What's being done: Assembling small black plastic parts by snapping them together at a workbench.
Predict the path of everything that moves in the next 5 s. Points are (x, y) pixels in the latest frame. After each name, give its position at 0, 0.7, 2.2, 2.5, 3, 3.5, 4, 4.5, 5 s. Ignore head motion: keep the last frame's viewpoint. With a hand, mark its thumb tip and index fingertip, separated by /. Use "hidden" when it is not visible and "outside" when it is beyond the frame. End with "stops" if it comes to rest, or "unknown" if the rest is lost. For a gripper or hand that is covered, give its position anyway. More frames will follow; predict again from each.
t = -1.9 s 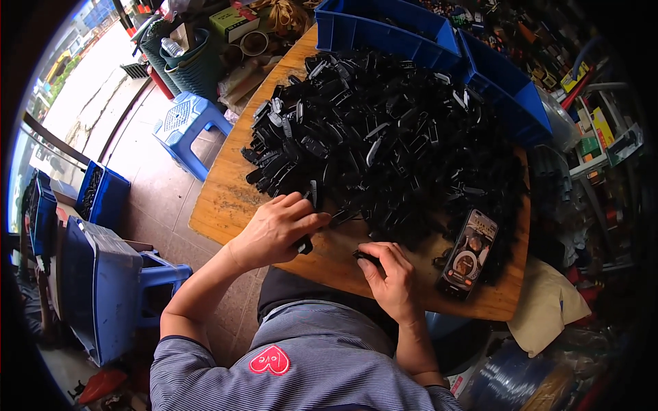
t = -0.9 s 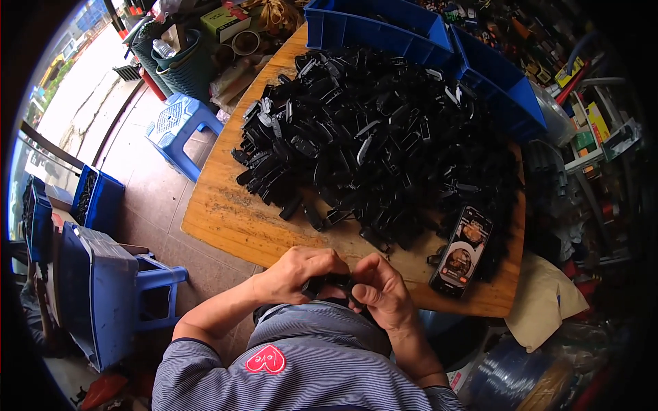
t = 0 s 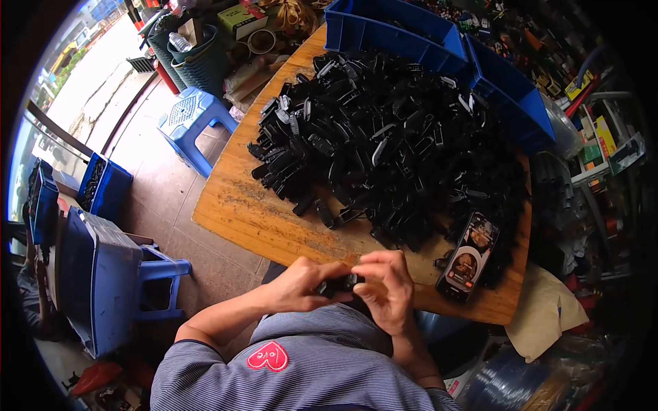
black plastic clip body: (326, 288) (318, 258) hidden hidden hidden hidden hidden hidden hidden
black plastic clip body: hidden hidden hidden hidden (345, 256) (367, 254) (353, 270) (364, 268) (299, 233)
black plastic clip frame: hidden hidden hidden (437, 223) (357, 245) (380, 247) (365, 272) (371, 266) hidden
left hand: (345, 296)/(353, 271) (342, 268)/(349, 234) outside (332, 139)/(325, 131) (348, 240)/(355, 223) (358, 265)/(366, 241) (350, 279)/(359, 256) (361, 280)/(363, 258) (321, 239)/(313, 229)
right hand: (354, 281)/(365, 260) (401, 258)/(402, 241) (425, 223)/(429, 206) (426, 221)/(437, 208) (363, 266)/(367, 250) (393, 249)/(390, 237) (372, 271)/(379, 272) (370, 277)/(368, 248) (426, 216)/(432, 205)

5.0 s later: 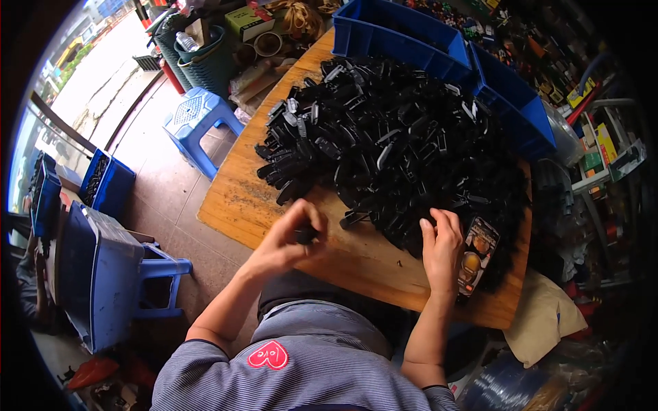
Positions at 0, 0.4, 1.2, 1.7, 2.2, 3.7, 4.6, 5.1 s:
black plastic clip body: (305, 234) (277, 211) (338, 252) (338, 274) (346, 269) (320, 249) (324, 261) (341, 160)
black plastic clip body: hidden hidden (367, 249) (360, 269) (367, 262) hidden hidden hidden
black plastic clip frame: hidden (427, 216) (383, 248) (375, 276) (378, 257) hidden hidden hidden
black plastic clip body: hidden hidden hidden hidden hidden (351, 246) (339, 259) hidden
black plastic clip frame: hidden hidden (424, 232) (424, 232) (424, 232) (373, 251) (354, 270) hidden
left hand: (327, 240)/(318, 230) (290, 201)/(281, 196) (369, 266)/(372, 242) (365, 285)/(370, 261) (371, 283)/(372, 253) (353, 261)/(359, 238) (350, 274)/(350, 260) (355, 164)/(359, 158)
right hand: (428, 220)/(434, 209) (423, 228)/(431, 214) (390, 251)/(396, 247) (376, 268)/(379, 265) (382, 261)/(385, 247) (387, 253)/(386, 244) (357, 273)/(356, 247) (389, 253)/(406, 230)

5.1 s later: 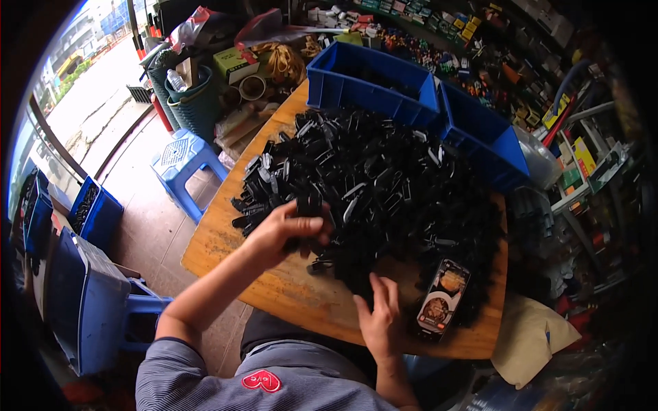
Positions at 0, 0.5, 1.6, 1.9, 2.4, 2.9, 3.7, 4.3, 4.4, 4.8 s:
black plastic clip body: hidden hidden (283, 245) (292, 266) (325, 316) (334, 307) (305, 279) (314, 278) (307, 272) (312, 284)
black plastic clip frame: hidden hidden (355, 293) (340, 297) (338, 321) (345, 300) hidden hidden hidden hidden
black plastic clip body: hidden hidden hidden hidden hidden hidden hidden hidden (328, 271) (351, 290)
black plastic clip frame: hidden hidden hidden hidden hidden hidden hidden (401, 274) (398, 282) (367, 283)
left hand: (320, 218)/(325, 211) (396, 108)/(400, 93) (272, 252)/(280, 237) (288, 276)/(293, 259) (327, 330)/(321, 313) (336, 329)/(344, 298) (320, 276)/(323, 268) (336, 282)/(339, 265) (334, 281)/(337, 265) (339, 299)/(354, 275)
right hand: (359, 296)/(375, 274) (348, 288)/(361, 271) (360, 297)/(364, 287) (345, 301)/(346, 291) (344, 321)/(343, 315) (344, 306)/(344, 289) (394, 266)/(408, 244) (395, 284)/(414, 252) (391, 289)/(405, 258) (373, 291)/(378, 282)

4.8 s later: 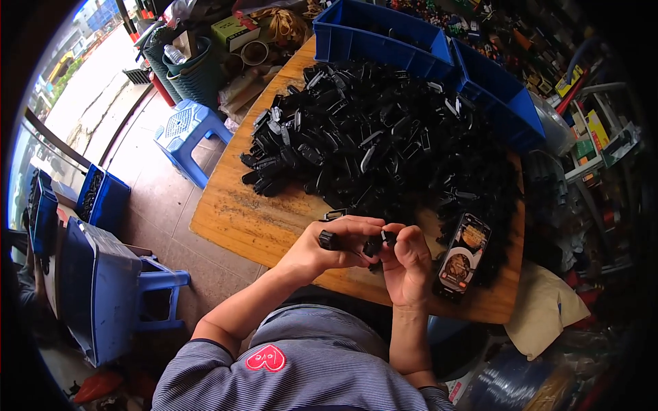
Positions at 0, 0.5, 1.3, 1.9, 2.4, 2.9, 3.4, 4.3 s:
black plastic clip body: (330, 240) (329, 247) (298, 219) (319, 220) (326, 254) (334, 248) (329, 196) (361, 240)
black plastic clip body: (372, 246) (357, 242) (322, 214) hidden hidden hidden hidden hidden
black plastic clip frame: hidden hidden hidden (401, 235) (369, 253) (369, 252) (362, 203) hidden
left hand: (359, 256)/(375, 229) (360, 257)/(365, 235) (335, 227)/(336, 200) (340, 226)/(334, 212) (354, 260)/(349, 250) (363, 272)/(363, 247) (359, 221)/(359, 205) (386, 257)/(389, 206)
right hand: (395, 246)/(401, 236) (383, 250)/(391, 235) (405, 222)/(410, 206) (401, 239)/(400, 221) (381, 253)/(370, 236) (372, 247)/(373, 242) (399, 224)/(407, 204) (383, 238)/(392, 229)

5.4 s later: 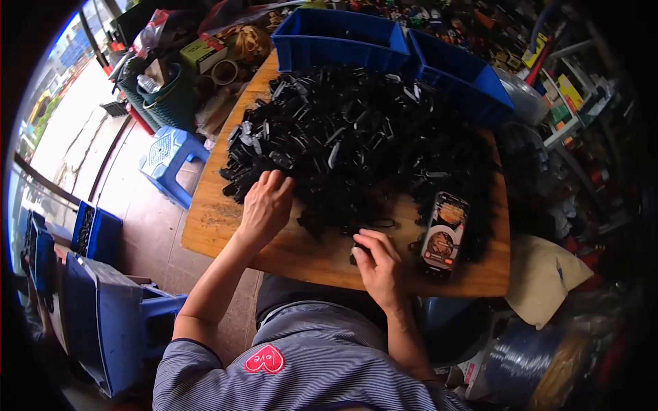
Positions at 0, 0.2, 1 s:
left hand: (286, 197)/(290, 186) (285, 197)/(289, 189) (322, 269)/(335, 255)
right hand: (362, 247)/(362, 236) (399, 240)/(401, 231) (379, 221)/(379, 203)

